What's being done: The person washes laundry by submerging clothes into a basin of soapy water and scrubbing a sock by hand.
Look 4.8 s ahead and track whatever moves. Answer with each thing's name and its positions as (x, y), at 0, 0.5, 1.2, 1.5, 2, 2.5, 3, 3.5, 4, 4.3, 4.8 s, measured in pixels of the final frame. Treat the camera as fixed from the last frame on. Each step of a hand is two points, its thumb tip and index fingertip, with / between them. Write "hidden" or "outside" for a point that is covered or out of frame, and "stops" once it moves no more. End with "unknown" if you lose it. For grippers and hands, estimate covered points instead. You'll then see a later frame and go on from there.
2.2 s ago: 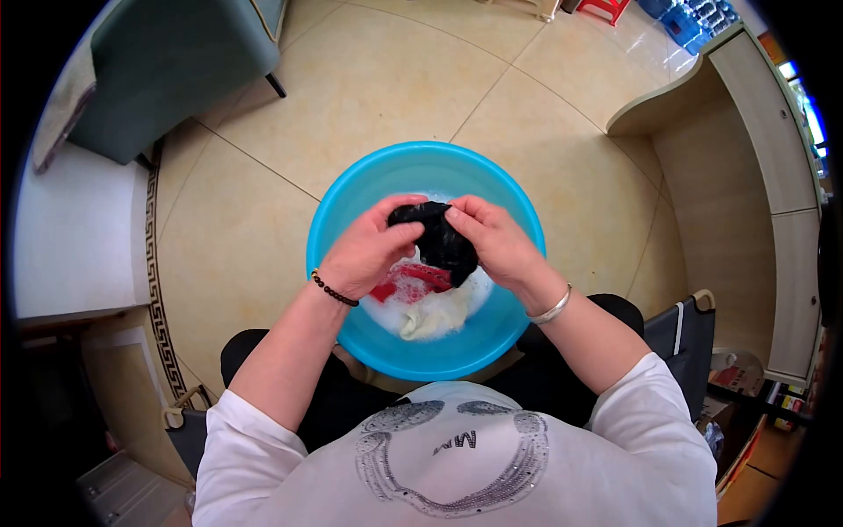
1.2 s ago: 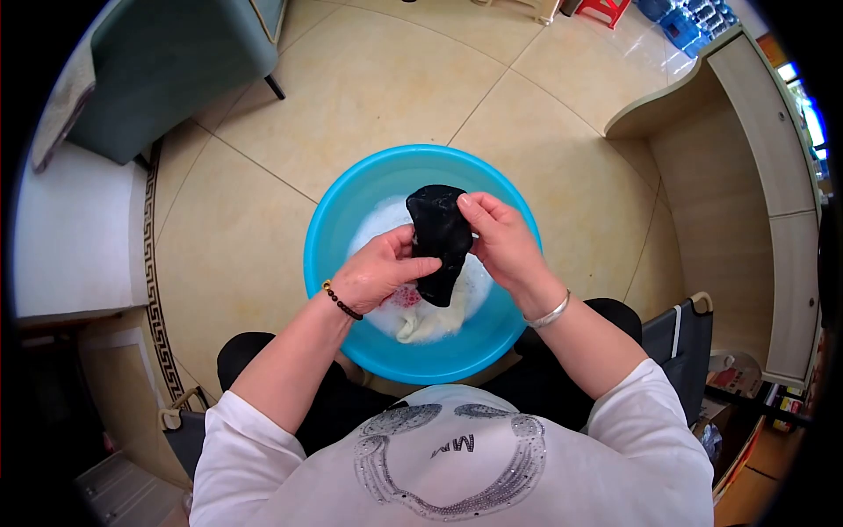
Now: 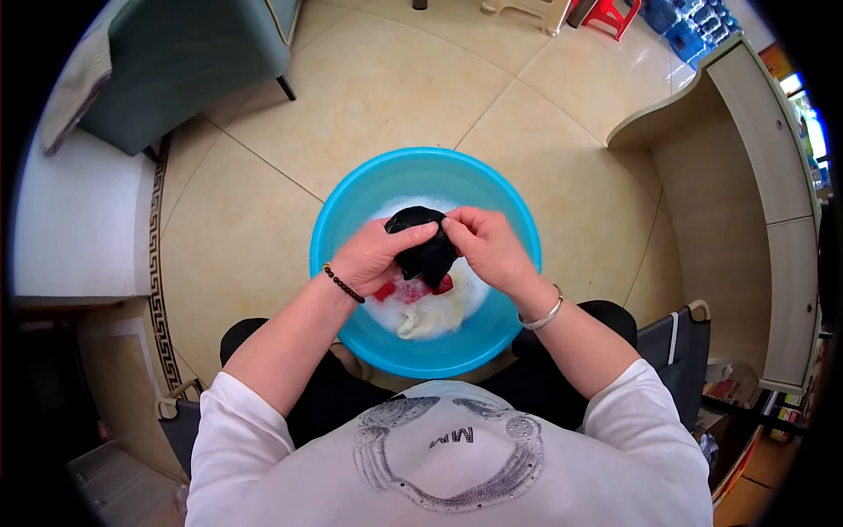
left hand: (428, 220)/(438, 223) (423, 221)/(435, 222) (430, 227)/(441, 231) (419, 218)/(430, 218) (421, 219)/(434, 219) (423, 222)/(438, 222) (409, 213)/(428, 214) (405, 210)/(429, 213) (395, 201)/(412, 214) (390, 199)/(414, 211) (428, 233)/(423, 230)
right hand: (444, 222)/(440, 235) (451, 236)/(453, 223) (458, 227)/(455, 227) (459, 216)/(456, 225) (459, 219)/(451, 220) (452, 225)/(450, 225) (443, 223)/(444, 224) (440, 222)/(440, 217) (447, 208)/(442, 231) (446, 210)/(441, 232) (442, 239)/(434, 247)

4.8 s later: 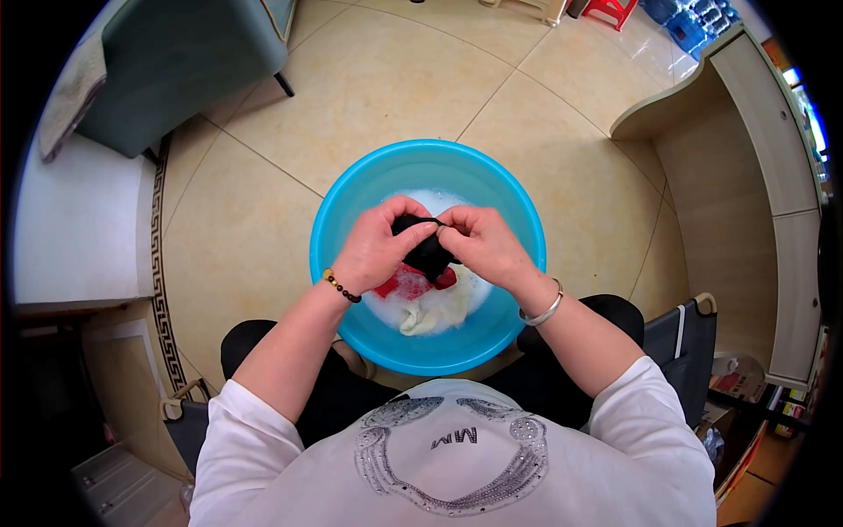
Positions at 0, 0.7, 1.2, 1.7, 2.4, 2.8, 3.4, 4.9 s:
left hand: (429, 227)/(424, 223) (401, 199)/(414, 209) (405, 199)/(421, 210) (409, 202)/(419, 216) (412, 206)/(426, 217) (420, 212)/(429, 220) (418, 209)/(434, 218) (411, 203)/(421, 218)
right hand: (443, 232)/(435, 241) (441, 225)/(438, 229) (443, 217)/(442, 227) (440, 224)/(443, 219) (460, 202)/(457, 207) (441, 223)/(444, 217) (442, 212)/(432, 215) (445, 218)/(438, 229)

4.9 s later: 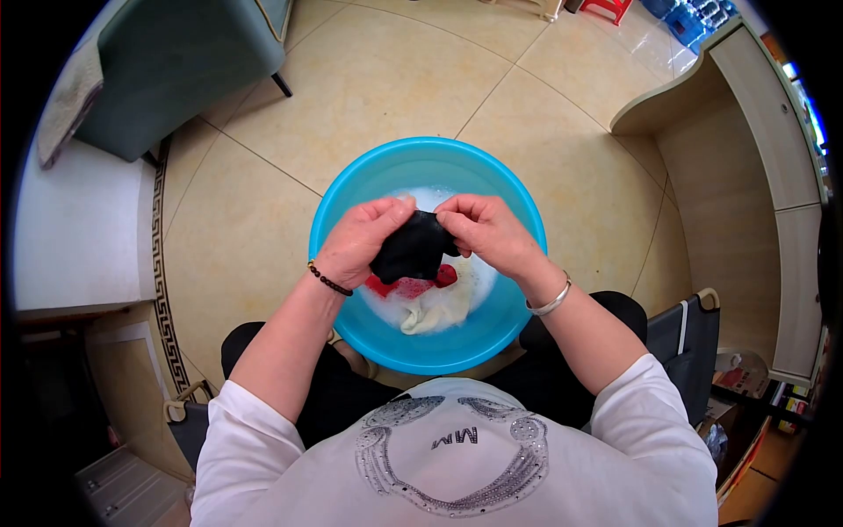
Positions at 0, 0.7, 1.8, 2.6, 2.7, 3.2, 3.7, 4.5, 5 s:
left hand: (408, 202)/(419, 217) (393, 192)/(405, 208) (396, 206)/(407, 207) (388, 195)/(392, 196) (386, 198)/(393, 199) (396, 200)/(399, 204) (414, 214)/(418, 220) (400, 201)/(405, 219) (425, 236)/(427, 240)

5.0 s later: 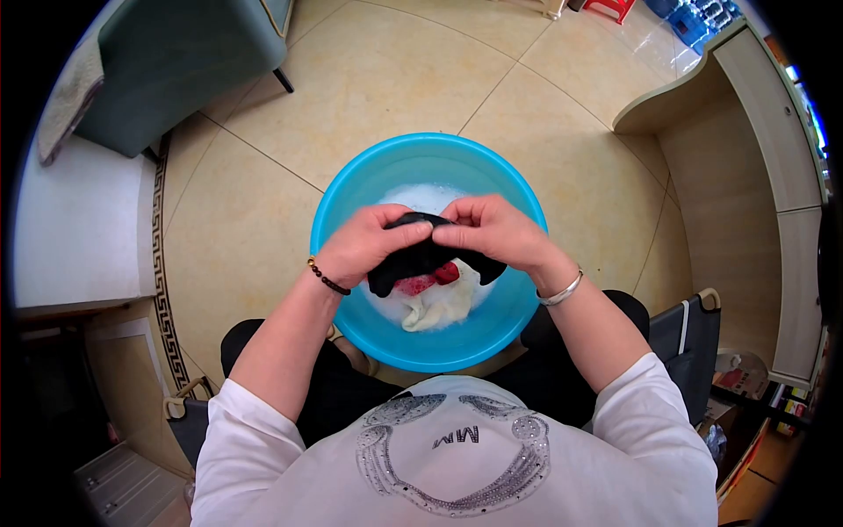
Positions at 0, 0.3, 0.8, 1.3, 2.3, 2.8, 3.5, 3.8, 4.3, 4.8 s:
black sock: (425, 253) (425, 222) (433, 224) (406, 222) (437, 221) (435, 218) (434, 226) (428, 221) (449, 195) (442, 218)
left hand: (428, 233)/(430, 237) (397, 192)/(413, 195) (417, 196)/(426, 198) (388, 183)/(396, 200) (427, 208)/(417, 195) (406, 230)/(406, 217) (421, 215)/(419, 214) (420, 198)/(439, 197) (393, 177)/(423, 199) (419, 191)/(441, 205)
right hand: (441, 218)/(441, 229) (455, 221)/(456, 224) (453, 186)/(441, 200) (428, 232)/(426, 210) (450, 212)/(464, 211) (447, 242)/(442, 223) (441, 247)/(429, 239) (423, 215)/(416, 210) (438, 202)/(443, 192) (437, 191)/(424, 199)

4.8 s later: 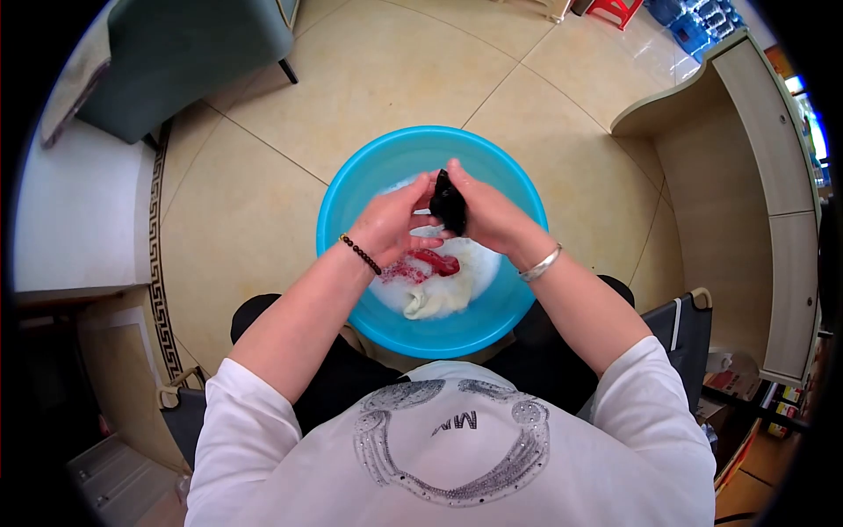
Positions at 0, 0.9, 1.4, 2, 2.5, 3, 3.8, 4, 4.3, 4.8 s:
black sock: (448, 204) (452, 191) (445, 178) (445, 197) (431, 206) (424, 184) (457, 219) (437, 214) (437, 217) (434, 200)
left hand: (427, 176)/(447, 192) (408, 159)/(418, 152) (408, 154)/(414, 135) (421, 169)/(430, 160) (378, 148)/(404, 155) (345, 143)/(376, 150) (464, 234)/(462, 206) (448, 211)/(446, 196) (441, 207)/(444, 200) (415, 181)/(424, 183)
right hand: (444, 178)/(430, 186) (478, 167)/(467, 174) (478, 175)/(463, 180) (466, 190)/(460, 193) (459, 215)/(461, 219) (499, 192)/(487, 181) (469, 177)/(457, 186) (456, 195)/(454, 186) (453, 193)/(452, 190) (467, 185)/(456, 186)

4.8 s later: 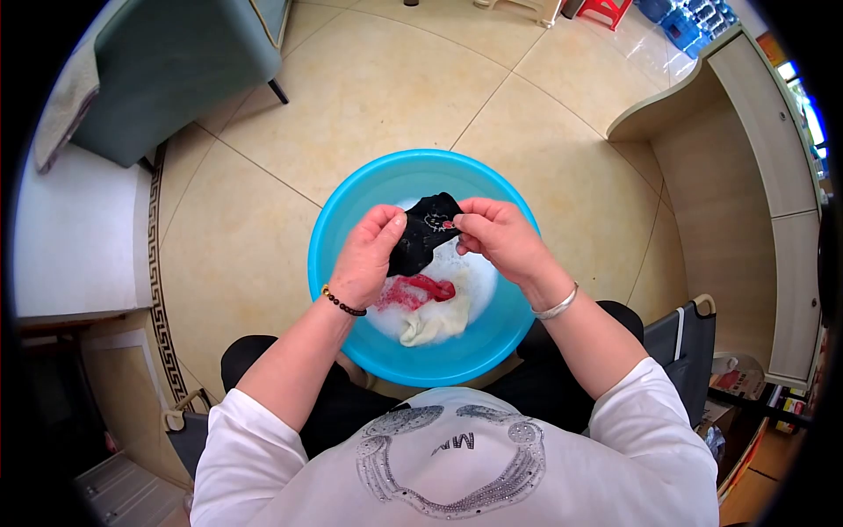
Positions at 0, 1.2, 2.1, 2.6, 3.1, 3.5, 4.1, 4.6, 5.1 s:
black sock: (421, 233) (425, 240) (424, 241) (427, 240) (426, 234) (421, 237) (426, 222) (400, 229) (414, 256)
left hand: (401, 215)/(411, 216) (411, 219)/(429, 225) (405, 216)/(423, 227) (426, 259)/(438, 224) (404, 220)/(410, 203) (409, 219)/(416, 226) (401, 214)/(410, 207) (376, 199)/(394, 210) (404, 246)/(384, 258)
right hand: (455, 217)/(444, 218) (457, 202)/(451, 219) (447, 220)/(442, 232) (440, 246)/(435, 241) (446, 210)/(430, 227) (442, 229)/(444, 222) (450, 211)/(452, 222) (427, 263)/(432, 252) (433, 237)/(414, 212)

